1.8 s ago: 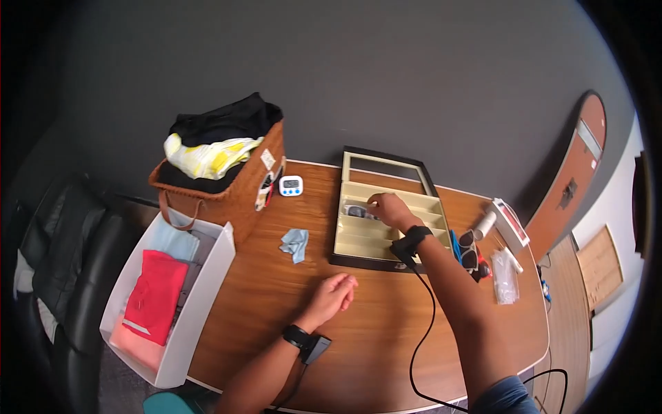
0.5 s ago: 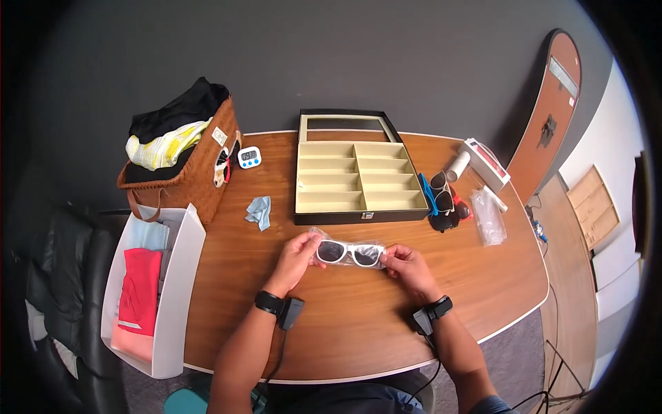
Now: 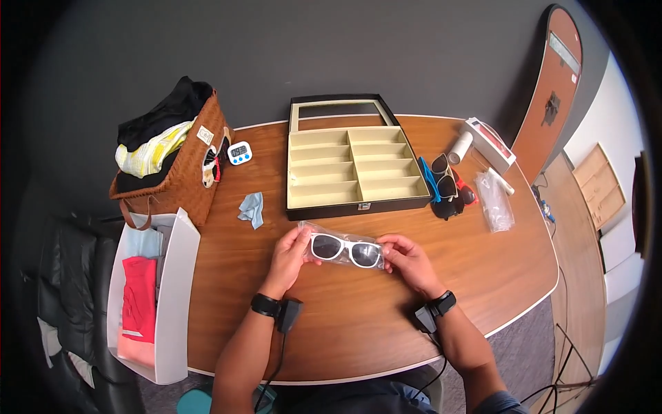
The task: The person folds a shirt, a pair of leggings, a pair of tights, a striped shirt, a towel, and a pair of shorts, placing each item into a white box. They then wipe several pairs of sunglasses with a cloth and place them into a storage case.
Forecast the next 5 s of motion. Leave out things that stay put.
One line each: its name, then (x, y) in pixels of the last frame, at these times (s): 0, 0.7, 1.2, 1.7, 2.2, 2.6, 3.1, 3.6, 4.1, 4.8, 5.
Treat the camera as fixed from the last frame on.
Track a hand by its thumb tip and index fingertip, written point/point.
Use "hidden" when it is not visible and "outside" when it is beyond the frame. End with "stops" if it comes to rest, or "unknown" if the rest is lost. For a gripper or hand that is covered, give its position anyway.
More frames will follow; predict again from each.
white-framed sunglasses: (345, 250) (352, 254) (346, 251) (456, 167) (446, 190) stops
clear plastic sleeve: (342, 248) (349, 255) (338, 252) (337, 246) (369, 284) (385, 295) (504, 201) (496, 200) (493, 235) (489, 228) (485, 224)
red shorts: (139, 298) (139, 298) (139, 298) (139, 298) (139, 298) (139, 298) (139, 298) (139, 298) (146, 292) (141, 274) (139, 273)
left hand: (305, 230)/(317, 231) (311, 234)/(325, 236) (304, 231)/(316, 231) (299, 228)/(310, 228) (331, 248)/(343, 251) (340, 259)/(344, 267) (326, 264)/(332, 277) (318, 279)/(326, 284) (163, 297)/(139, 265) (157, 296)/(147, 271) (148, 290)/(141, 268)
right hand: (384, 250)/(378, 243) (379, 252)/(380, 235) (378, 256)/(381, 247) (461, 192)/(462, 194) (377, 272)/(383, 252) (403, 294)/(406, 291) (514, 210)/(517, 211) (491, 221)/(495, 205) (368, 302)/(359, 306) (482, 230)/(491, 228) (484, 242)/(490, 245)

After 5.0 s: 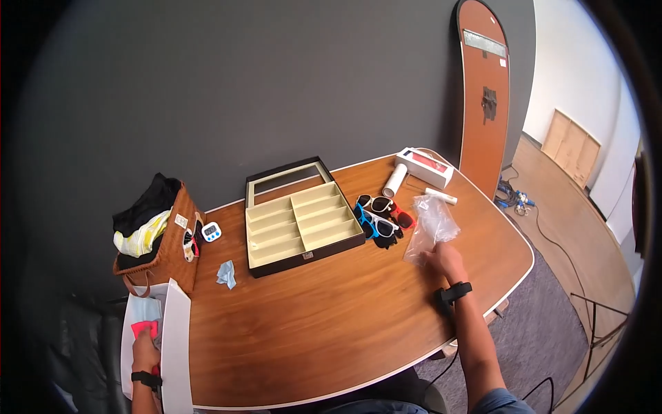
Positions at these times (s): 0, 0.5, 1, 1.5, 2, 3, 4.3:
clear plastic sleeve: (420, 240) (434, 218) (423, 241) stops
red shorts: (145, 333) (141, 319) (264, 336) (286, 344) (246, 315) (295, 296) (250, 246)
gray tights: hidden (111, 299) (255, 277) (302, 289) (325, 304) (340, 323) (303, 287)
left hand: (153, 344)/(146, 327) (120, 312)/(108, 286) (247, 280)/(251, 268) (277, 299)/(277, 307) (227, 272)/(239, 296) (327, 324)/(309, 295) (286, 272)/(277, 264)
right hand: (428, 255)/(438, 256) (455, 216)/(458, 215) (317, 315)/(311, 299) (329, 276)/(319, 282) (327, 288)/(329, 286) (325, 291)/(321, 300) (318, 300)/(319, 296)

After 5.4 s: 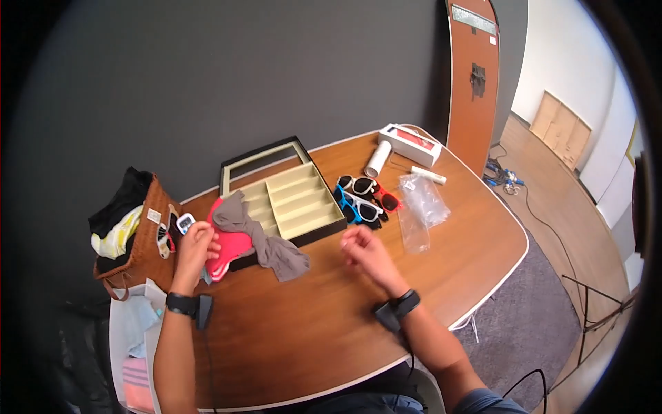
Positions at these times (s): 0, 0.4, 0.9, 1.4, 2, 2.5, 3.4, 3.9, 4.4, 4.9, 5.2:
clear plastic sleeve: (414, 227) (412, 227) (422, 200) (410, 216) stops
light blue towel: (138, 321) (138, 321) (138, 321) (143, 316) (123, 290) (262, 205) (275, 211) stops
black-and-white striped shirt: hidden hidden hidden hidden hidden hidden (135, 314) (91, 280) (158, 261) (161, 237) (146, 217)
light blue shirt: hidden hidden hidden hidden hidden hidden hidden (108, 296) (175, 256) (206, 278) (235, 302)
black leggings: hidden hidden hidden hidden hidden (132, 328) (132, 328) (93, 355) (199, 316) stops
gray tights: hidden hidden hidden hidden hidden hidden (144, 314) (70, 259) (106, 259) (151, 256) (179, 254)
left hand: (208, 229)/(212, 229) (205, 299)/(207, 294) (181, 326)/(182, 320) (148, 352)/(132, 323) (76, 256)/(87, 254) (177, 216)/(187, 223) (158, 342)/(146, 328) (85, 304)/(83, 294) (143, 233)/(151, 236) (136, 217)/(148, 219) (114, 194)/(127, 193)
right hand: (344, 243)/(347, 239) (424, 239)/(428, 225) (446, 203)/(448, 189) (327, 286)/(321, 288) (312, 305)/(306, 304) stops

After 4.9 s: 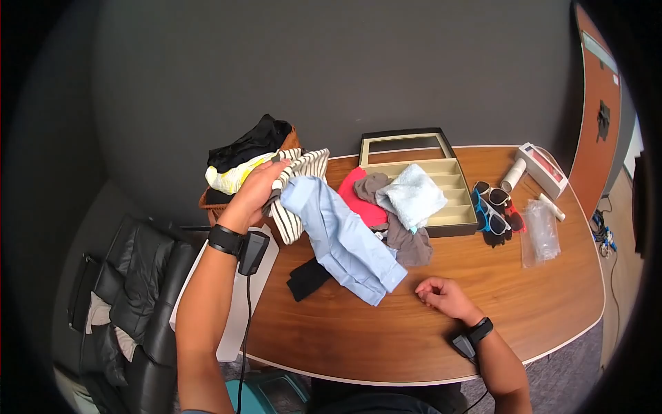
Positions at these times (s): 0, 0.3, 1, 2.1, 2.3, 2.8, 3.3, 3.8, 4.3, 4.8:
black-and-white striped shirt: (298, 186) (288, 164) (362, 182) (440, 183) stops
light blue shirt: (344, 240) (365, 271) (365, 271) (367, 270) (335, 197) (385, 218) (382, 226) stops
gray tights: (292, 202) (324, 209) (324, 209) (324, 209) (322, 207) (320, 204) (319, 202) (285, 174) (295, 191) (320, 212)
left hand: (284, 160)/(295, 165) (267, 131)/(282, 134) (351, 107)/(357, 121) (358, 286)/(351, 286) (258, 137)/(273, 155) (344, 141)/(347, 140) (316, 210)/(316, 209) (266, 151)/(266, 157) (266, 117)/(269, 130) (237, 215)/(236, 220)

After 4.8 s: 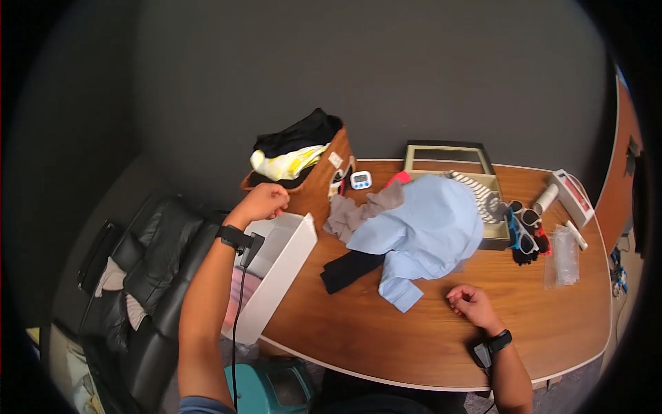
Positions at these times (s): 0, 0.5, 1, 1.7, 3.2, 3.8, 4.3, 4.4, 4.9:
pink striped towel: (242, 293) (220, 291) (216, 265) (422, 169) (430, 196) (434, 157) (449, 204) stops
gray tights: hidden hidden (238, 262) (412, 253) (425, 270) (425, 270) (411, 272) (415, 272) (410, 266)
left hand: (286, 200)/(284, 205) (261, 302)/(262, 283) (225, 243)/(222, 235) (389, 119)/(398, 130) (400, 123)/(411, 142) (408, 83)/(417, 94) (322, 252)/(324, 237) (329, 231)/(328, 226) (294, 183)/(297, 175)

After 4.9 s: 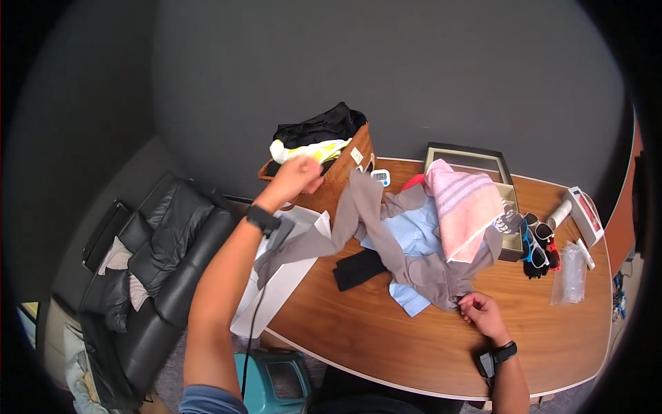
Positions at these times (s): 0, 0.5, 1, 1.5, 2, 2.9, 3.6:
gray tights: (399, 201) (399, 201) (399, 201) (399, 201) (399, 201) (377, 218) (377, 180)
gray tights: (424, 269) (429, 276) (429, 276) (429, 276) (429, 276) (429, 276) (444, 287)
gray tights: hidden (263, 273) (402, 175) (422, 215) (416, 198) (435, 206) (436, 195)
left hand: (315, 175)/(319, 168) (272, 254)/(274, 245) (348, 153)/(350, 154) (295, 269)/(299, 259) (352, 160)/(349, 142) (350, 225)/(352, 201) (354, 135)/(345, 128)

